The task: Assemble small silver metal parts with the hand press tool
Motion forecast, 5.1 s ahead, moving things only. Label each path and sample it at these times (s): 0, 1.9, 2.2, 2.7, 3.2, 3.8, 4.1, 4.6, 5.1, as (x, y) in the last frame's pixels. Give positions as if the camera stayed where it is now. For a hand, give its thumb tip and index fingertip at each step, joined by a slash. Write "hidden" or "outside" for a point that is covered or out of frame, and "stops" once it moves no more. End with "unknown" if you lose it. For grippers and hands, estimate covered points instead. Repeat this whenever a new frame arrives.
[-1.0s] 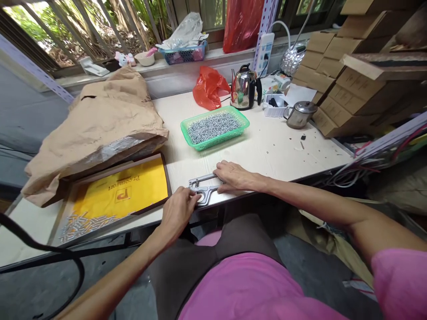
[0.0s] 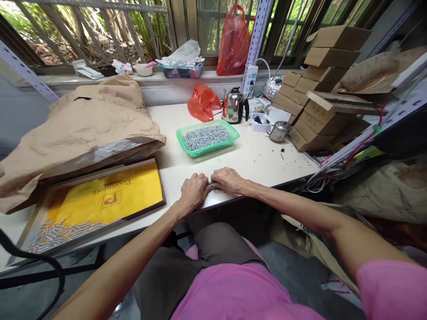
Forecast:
silver hand press pliers: (209, 186) (201, 201) (201, 201) (198, 193) (199, 191) stops
small silver metal pin: hidden hidden hidden (180, 197) (192, 198) stops
left hand: (212, 187)/(206, 187) (53, 232)/(60, 237) (55, 224)/(59, 234) (182, 192)/(179, 201) (196, 193)/(191, 202) (198, 194)/(191, 205) stops

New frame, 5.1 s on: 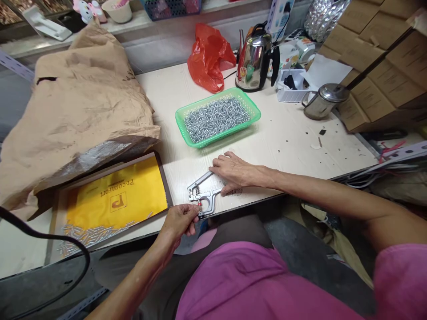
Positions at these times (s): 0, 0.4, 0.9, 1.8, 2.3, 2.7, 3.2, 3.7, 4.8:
silver hand press pliers: (208, 190) (211, 190) (221, 182) (206, 189) (205, 191) (198, 208) (201, 203) (206, 187) (210, 187)
small silver metal pin: (200, 208) hidden hidden (196, 208) (202, 173) (208, 133) hidden hidden hidden
small silver metal pin: hidden hidden hidden hidden hidden hidden hidden (179, 208) (204, 203)
left hand: (205, 205)/(198, 217) (209, 200)/(206, 188) (221, 190)/(221, 175) (235, 209)/(235, 194) (243, 225)/(236, 202) (136, 221)/(146, 215) (100, 236)/(100, 245) (175, 207)/(175, 210) (208, 199)/(203, 210)
right hand: (219, 194)/(215, 174) (221, 193)/(219, 179) (228, 191)/(225, 176) (218, 164)/(220, 165) (187, 214)/(191, 213) (195, 136)/(194, 136) (218, 201)/(216, 199) (223, 183)/(225, 185) (225, 183)/(225, 186)

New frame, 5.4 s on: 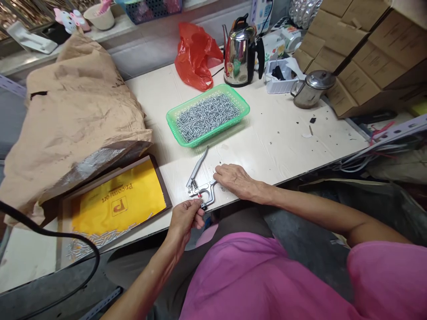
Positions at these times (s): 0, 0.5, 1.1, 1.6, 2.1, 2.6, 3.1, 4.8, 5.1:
silver hand press pliers: (204, 184) (204, 185) (206, 186) (209, 182) (213, 176) (214, 179) (199, 185) (201, 201) (201, 201)
small silver metal pin: (202, 201) (203, 202) (203, 203) hidden hidden hidden (192, 203) hidden hidden
left hand: (206, 199)/(202, 207) (209, 200)/(203, 208) (208, 200)/(204, 206) (211, 193)/(205, 179) (216, 183)/(214, 168) (217, 182)/(217, 183) (230, 200)/(232, 186) (98, 249)/(106, 244) (91, 234)/(94, 231)
right hand: (220, 179)/(219, 182) (211, 181)/(202, 167) (222, 187)/(207, 165) (217, 184)/(213, 171) (222, 183)/(218, 169) (219, 179)/(223, 179) (215, 159)/(218, 159) (216, 173)/(209, 165) (217, 182)/(212, 179)

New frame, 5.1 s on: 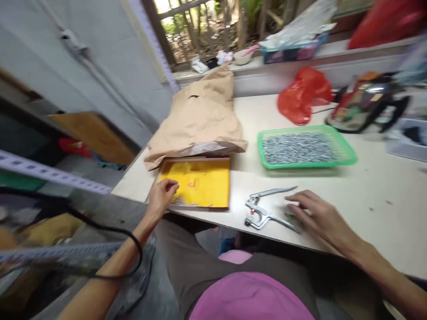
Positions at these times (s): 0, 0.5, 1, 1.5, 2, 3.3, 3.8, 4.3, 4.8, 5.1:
silver hand press pliers: (266, 212) (273, 195) (271, 201) (269, 203) (272, 203) (277, 202) (288, 203) (288, 204) (269, 202) (275, 208)
small silver metal pin: hidden (259, 208) (261, 221) (262, 212) (265, 213) hidden hidden hidden (256, 213) hidden
left hand: (180, 186)/(180, 186) (269, 207)/(252, 185) (267, 224)/(259, 223) (269, 211)/(259, 214) (271, 213)/(259, 217) (278, 214)/(278, 202) (287, 213)/(289, 199) (288, 213)/(290, 200) (306, 248)/(312, 228) (295, 265)/(301, 251)
right hand: (294, 207)/(286, 202) (266, 210)/(257, 202) (272, 222)/(264, 212) (292, 211)/(291, 215) (294, 210)/(293, 214) (289, 210)/(291, 199) (297, 214)/(298, 204) (296, 212)/(296, 203) (291, 189)/(292, 189) (257, 216)/(260, 219)

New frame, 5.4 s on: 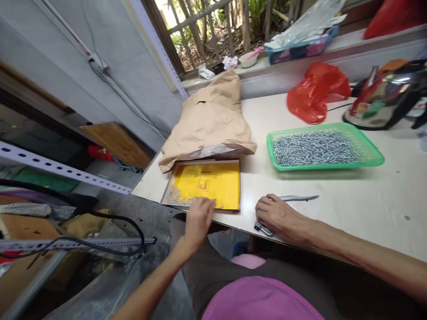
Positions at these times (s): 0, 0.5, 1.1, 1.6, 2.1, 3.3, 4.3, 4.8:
silver hand press pliers: (277, 213) (277, 219) (279, 205) (285, 205) (284, 205) (282, 207) (298, 204) (286, 196)
left hand: (213, 205)/(217, 204) (194, 195)/(189, 201) (242, 196)/(236, 197) (280, 214)/(268, 219) (281, 216)/(268, 222) (276, 214)/(266, 224) (299, 209)/(298, 206) (303, 216)/(312, 206)
right hand: (259, 219)/(262, 222) (307, 144)/(302, 138) (300, 224)/(300, 224) (310, 212)/(307, 215) (310, 212)/(306, 214) (295, 212)/(286, 188) (308, 211)/(310, 206) (312, 198)/(309, 194)

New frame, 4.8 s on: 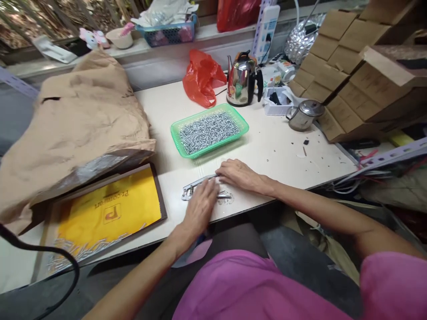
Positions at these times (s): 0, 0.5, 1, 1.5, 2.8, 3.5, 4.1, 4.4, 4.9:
silver hand press pliers: (204, 187) (197, 198) (200, 210) (200, 210) (201, 197) (201, 203) (201, 201) (200, 201) (205, 196)
small silver metal pin: hidden hidden hidden hidden (191, 210) (193, 217) (193, 217) (194, 218) hidden
left hand: (217, 198)/(221, 186) (236, 227)/(233, 205) (91, 251)/(98, 241) (58, 246)/(65, 238) (195, 208)/(190, 214) (200, 214)/(190, 223) (201, 215)/(190, 227) (200, 215)/(190, 227) (210, 204)/(207, 190)
right hand: (219, 180)/(218, 176) (200, 197)/(201, 198) (176, 211)/(174, 213) (200, 137)/(199, 129) (220, 199)/(219, 203) (220, 199)/(220, 205) (214, 204)/(207, 181) (214, 202)/(208, 184) (212, 202)/(205, 190)

